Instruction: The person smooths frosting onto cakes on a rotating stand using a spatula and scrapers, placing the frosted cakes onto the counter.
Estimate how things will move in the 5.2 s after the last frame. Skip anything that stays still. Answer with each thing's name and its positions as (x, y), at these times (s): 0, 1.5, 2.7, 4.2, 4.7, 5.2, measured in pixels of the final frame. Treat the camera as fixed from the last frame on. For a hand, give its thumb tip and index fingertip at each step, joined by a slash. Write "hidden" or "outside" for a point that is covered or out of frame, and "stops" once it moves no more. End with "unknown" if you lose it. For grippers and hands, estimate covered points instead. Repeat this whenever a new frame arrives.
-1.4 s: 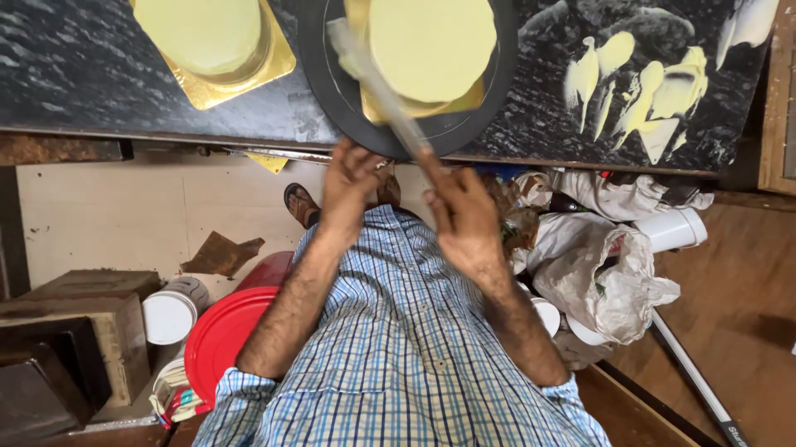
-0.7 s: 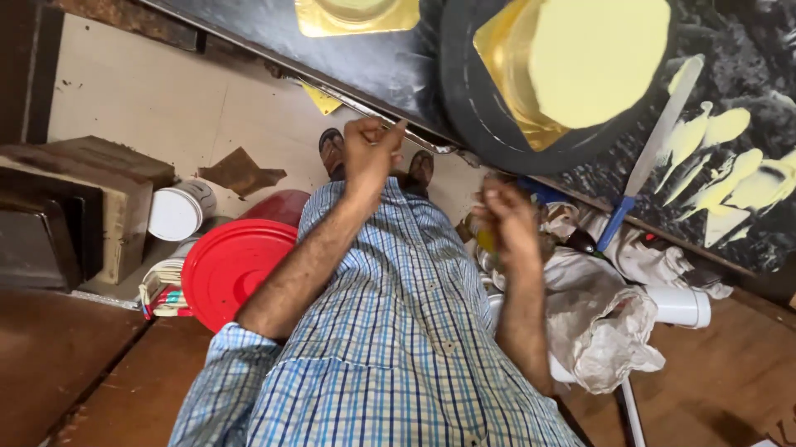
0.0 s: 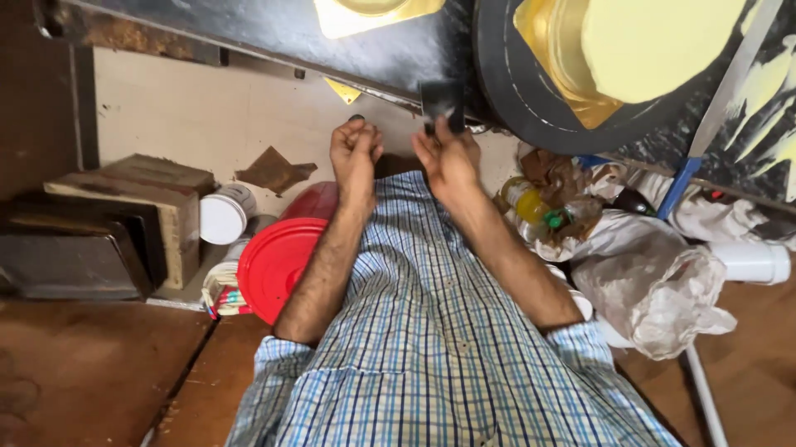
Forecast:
dark round cake turntable: (597, 43) (584, 33) (619, 27) (651, 21) outside outside
yellow frosted cake on gold board: (647, 35) (634, 45) (675, 41) (714, 25) outside outside
dark rectangular scraper: (442, 106) (697, 83) (702, 86) (710, 91) (670, 149) hidden
left hand: (367, 129)/(364, 123) (475, 145)/(462, 84) (506, 179)/(508, 116) (538, 192)/(556, 142) (501, 115)/(490, 98) (550, 51)/(504, 40)
right hand: (444, 126)/(440, 123) (687, 111)/(696, 96) (687, 113)/(707, 98) (700, 122)/(717, 102) (705, 168)/(715, 168) outside/(788, 173)

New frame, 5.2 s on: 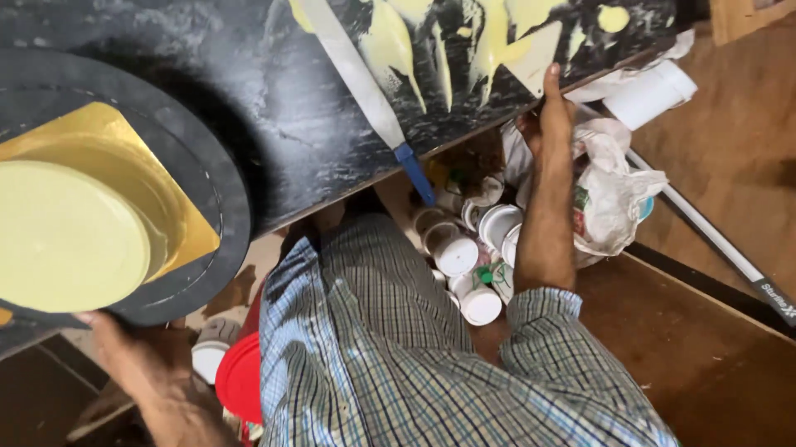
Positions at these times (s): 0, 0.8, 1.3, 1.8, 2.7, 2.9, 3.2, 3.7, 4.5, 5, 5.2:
dark round cake turntable: (87, 192) (100, 200) (175, 179) (158, 236) (165, 228) (156, 229) (144, 228) (96, 226) (115, 209) (140, 194) (146, 191)
yellow frosted cake on gold board: (72, 230) (88, 216) (160, 180) (153, 244) (145, 238) (139, 240) (131, 240) (57, 224) (93, 240) (114, 215) (120, 209)
dark rectangular scraper: hidden hidden hidden hidden hidden hidden hidden hidden (614, 57) (635, 24) (613, 41)
cream triangular icing comb: (532, 57) (490, 68) (491, 154) (231, 225) (223, 233) (216, 237) (213, 235) (204, 279) (534, 89) stops
left hand: (76, 315)/(97, 277) (83, 311)/(100, 280) (87, 251)/(85, 237) (131, 315)/(116, 303) (232, 329)/(195, 283) (180, 323)/(129, 297) (229, 325)/(191, 282) (207, 327)/(180, 312) (167, 310)/(149, 291) (175, 299)/(159, 282) (175, 298)/(161, 283)
right hand: (556, 71)/(539, 84) (495, 105)/(498, 90) (500, 185)/(499, 174) (247, 245)/(241, 236) (236, 257)/(227, 247) (232, 260)/(222, 249) (231, 261)/(221, 249) (273, 274)/(268, 263) (576, 61)/(610, 57) (624, 44)/(642, 20) (603, 65)/(602, 54)

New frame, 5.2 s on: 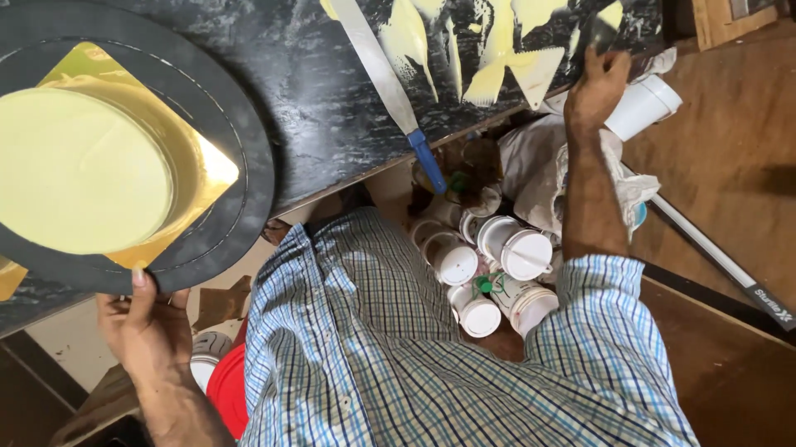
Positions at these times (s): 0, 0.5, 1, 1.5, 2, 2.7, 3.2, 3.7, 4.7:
dark round cake turntable: (114, 151) (95, 199) (139, 205) (147, 216) (147, 211) (150, 199) (159, 195) (167, 198) (159, 205)
yellow frosted cake on gold board: (82, 169) (72, 197) (139, 205) (149, 208) (161, 202) (151, 200) (158, 200) (150, 208) (137, 221)
dark rectangular scraper: (602, 34) (483, 87) (317, 154) (211, 178) (225, 172) (250, 194) (326, 148) (232, 183) (222, 183)
left hand: (140, 271)/(125, 255) (126, 307)/(98, 308) (97, 290)/(86, 276) (25, 278)/(30, 271) (184, 319)/(139, 294) (201, 317)/(155, 277) (165, 322)/(135, 292) (147, 318)/(104, 286) (185, 326)/(141, 290)
right hand: (591, 57)/(591, 45) (492, 107)/(502, 89) (331, 185)/(321, 175) (210, 158)/(214, 152) (228, 153)/(230, 149) (261, 187)/(266, 179) (339, 175)/(338, 166) (263, 189)/(259, 179) (255, 185)/(254, 175)

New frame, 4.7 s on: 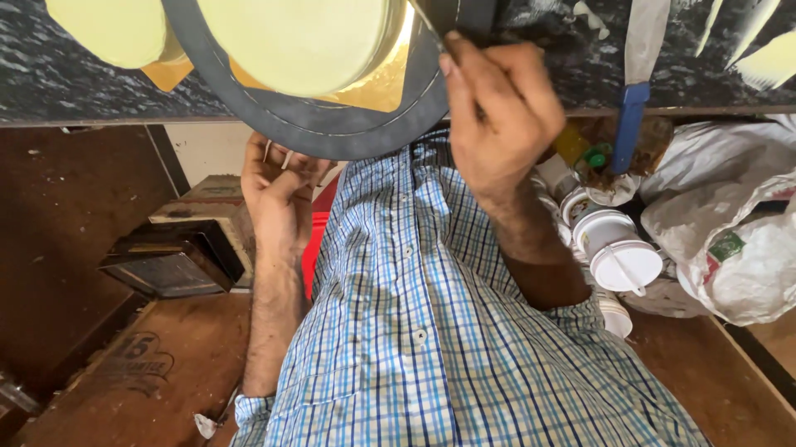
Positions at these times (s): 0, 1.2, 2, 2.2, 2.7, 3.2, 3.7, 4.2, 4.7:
dark round cake turntable: (326, 27) (323, 32) (319, 29) (321, 30) (322, 27) (322, 21) (318, 17) stops
dark rectangular scraper: (429, 25) (412, 33) (445, 23) (420, 34) (424, 29) (432, 25) (446, 20) (462, 10) (474, 10)
left hand: (298, 174)/(272, 115) (305, 182)/(272, 122) (308, 178)/(273, 119) (309, 179)/(274, 119) (312, 172)/(274, 114) stops
right hand: (462, 47)/(472, 32) (451, 58)/(461, 41) (457, 51)/(462, 40) (450, 56)/(458, 36) (455, 51)/(463, 38) (456, 50)/(463, 42) (464, 48)/(469, 34) stops

